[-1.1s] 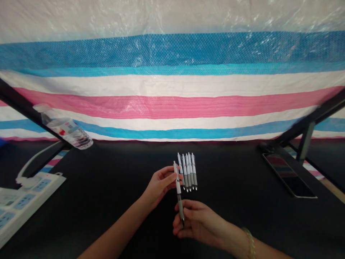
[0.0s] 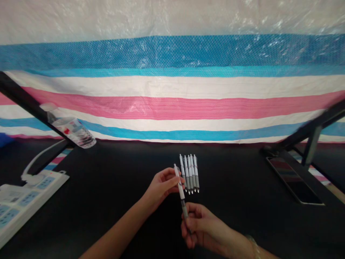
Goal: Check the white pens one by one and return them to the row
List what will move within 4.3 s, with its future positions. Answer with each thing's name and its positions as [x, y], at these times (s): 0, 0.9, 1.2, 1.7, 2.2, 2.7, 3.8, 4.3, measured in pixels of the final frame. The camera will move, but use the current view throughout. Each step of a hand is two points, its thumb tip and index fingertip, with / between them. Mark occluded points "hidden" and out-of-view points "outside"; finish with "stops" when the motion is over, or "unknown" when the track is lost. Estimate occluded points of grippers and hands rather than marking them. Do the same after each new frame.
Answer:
white pen with grey grip: [182, 198] [181, 191] [182, 191] [181, 190] [182, 189] [180, 192] [179, 191] [179, 179]
left hand: [181, 177]/[180, 175] [180, 178]/[181, 179] [180, 177]/[181, 178] [180, 175]/[180, 175] [180, 175]/[183, 175] [183, 177]/[177, 162] [181, 175]/[176, 164] [176, 168]/[172, 154]
right hand: [185, 225]/[184, 219] [187, 210]/[184, 219] [186, 215]/[184, 218] [188, 206]/[184, 218] [188, 205]/[182, 219] [188, 209]/[174, 213] [188, 210]/[173, 213] [194, 199]/[182, 189]

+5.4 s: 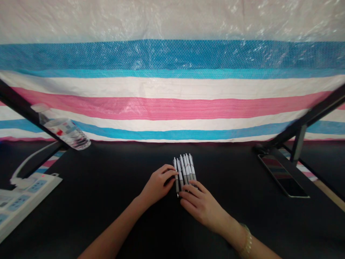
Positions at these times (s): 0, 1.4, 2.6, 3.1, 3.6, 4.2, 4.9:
white pen with grey grip: [181, 176] [176, 199] stops
left hand: [173, 179]/[180, 175] [176, 177]/[178, 177] [175, 174]/[177, 173] [175, 175]/[177, 173] [175, 175]/[178, 173] [175, 174]/[177, 173] [169, 167]/[169, 165]
right hand: [184, 201]/[181, 203] [181, 215]/[178, 235] [182, 212]/[177, 219] [181, 214]/[176, 217] [182, 214]/[176, 215] [181, 217]/[175, 216] [180, 230]/[181, 224]

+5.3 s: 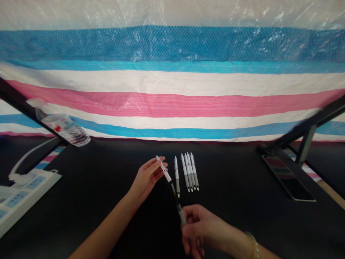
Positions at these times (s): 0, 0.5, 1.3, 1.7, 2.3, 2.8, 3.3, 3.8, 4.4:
white pen with grey grip: [175, 193] [179, 199] [176, 195] stops
left hand: [163, 160]/[164, 159] [177, 178]/[178, 175] [173, 175]/[176, 172] [172, 173]/[174, 170] [173, 173]/[175, 171] [174, 172]/[175, 170] [174, 174]/[174, 175] [179, 178]/[177, 163] [179, 177]/[175, 167]
right hand: [182, 233]/[182, 227] [182, 225]/[185, 222] [182, 213]/[175, 219] [181, 218]/[177, 216] [183, 207]/[178, 222] [184, 207]/[182, 224] [183, 208]/[183, 227] [186, 203]/[172, 213] [187, 203]/[172, 216]

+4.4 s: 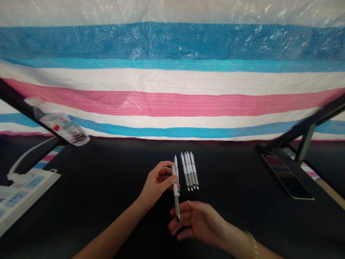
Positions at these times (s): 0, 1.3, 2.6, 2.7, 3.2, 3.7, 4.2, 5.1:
white pen with grey grip: [176, 191] [169, 174] [174, 171] stops
white pen with grey grip: [185, 171] [185, 171] [185, 178] [184, 179] [183, 179] [198, 188] [175, 196] [179, 196]
left hand: [179, 176]/[175, 166] [171, 165]/[167, 152] [181, 193]/[184, 178] [181, 193]/[184, 178] [180, 192]/[184, 178] [175, 173]/[177, 169] [171, 171]/[175, 172] [178, 176]/[177, 183]
right hand: [187, 202]/[171, 215] [182, 215]/[171, 219] [186, 199]/[184, 202] [186, 199]/[184, 202] [185, 202]/[184, 205] [206, 202]/[205, 203] [187, 207]/[168, 220] [184, 217]/[188, 232]

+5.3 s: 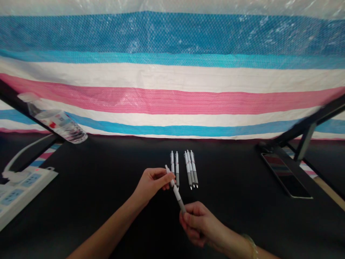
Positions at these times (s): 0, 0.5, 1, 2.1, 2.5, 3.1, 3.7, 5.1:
white pen with grey grip: [178, 194] [177, 195] [174, 192] [173, 197] [173, 199] [168, 196] [171, 195] [175, 205]
left hand: [175, 174]/[175, 181] [176, 175]/[174, 183] [173, 170]/[174, 176] [173, 170]/[175, 177] [173, 170]/[174, 176] [159, 158]/[161, 162] [165, 162]/[167, 167] [174, 193]/[172, 188]
right hand: [180, 214]/[183, 228] [181, 211]/[184, 224] [181, 210]/[176, 215] [179, 216]/[176, 219] [177, 226]/[178, 217] [177, 235]/[178, 224] [176, 233]/[179, 222] [179, 216]/[179, 221]

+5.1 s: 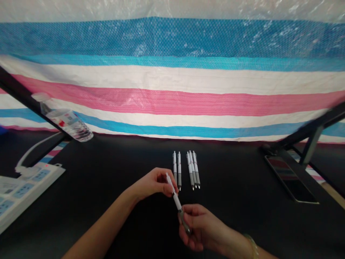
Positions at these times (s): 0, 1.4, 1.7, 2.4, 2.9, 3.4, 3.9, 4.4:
white pen with grey grip: [178, 204] [175, 191] [176, 193] [174, 186] [172, 184] [171, 180] [167, 175] [172, 172]
left hand: [177, 192]/[175, 188] [174, 180]/[171, 179] [174, 181]/[172, 179] [179, 174]/[175, 156] [176, 171]/[172, 158] [174, 168]/[170, 154] [171, 165]/[165, 151] [172, 167]/[170, 158]
right hand: [182, 215]/[181, 221] [184, 205]/[180, 214] [182, 209]/[182, 224] [184, 210]/[173, 206] [186, 214]/[173, 206] [186, 215]/[173, 210] [184, 217]/[172, 212] [194, 200]/[183, 193]

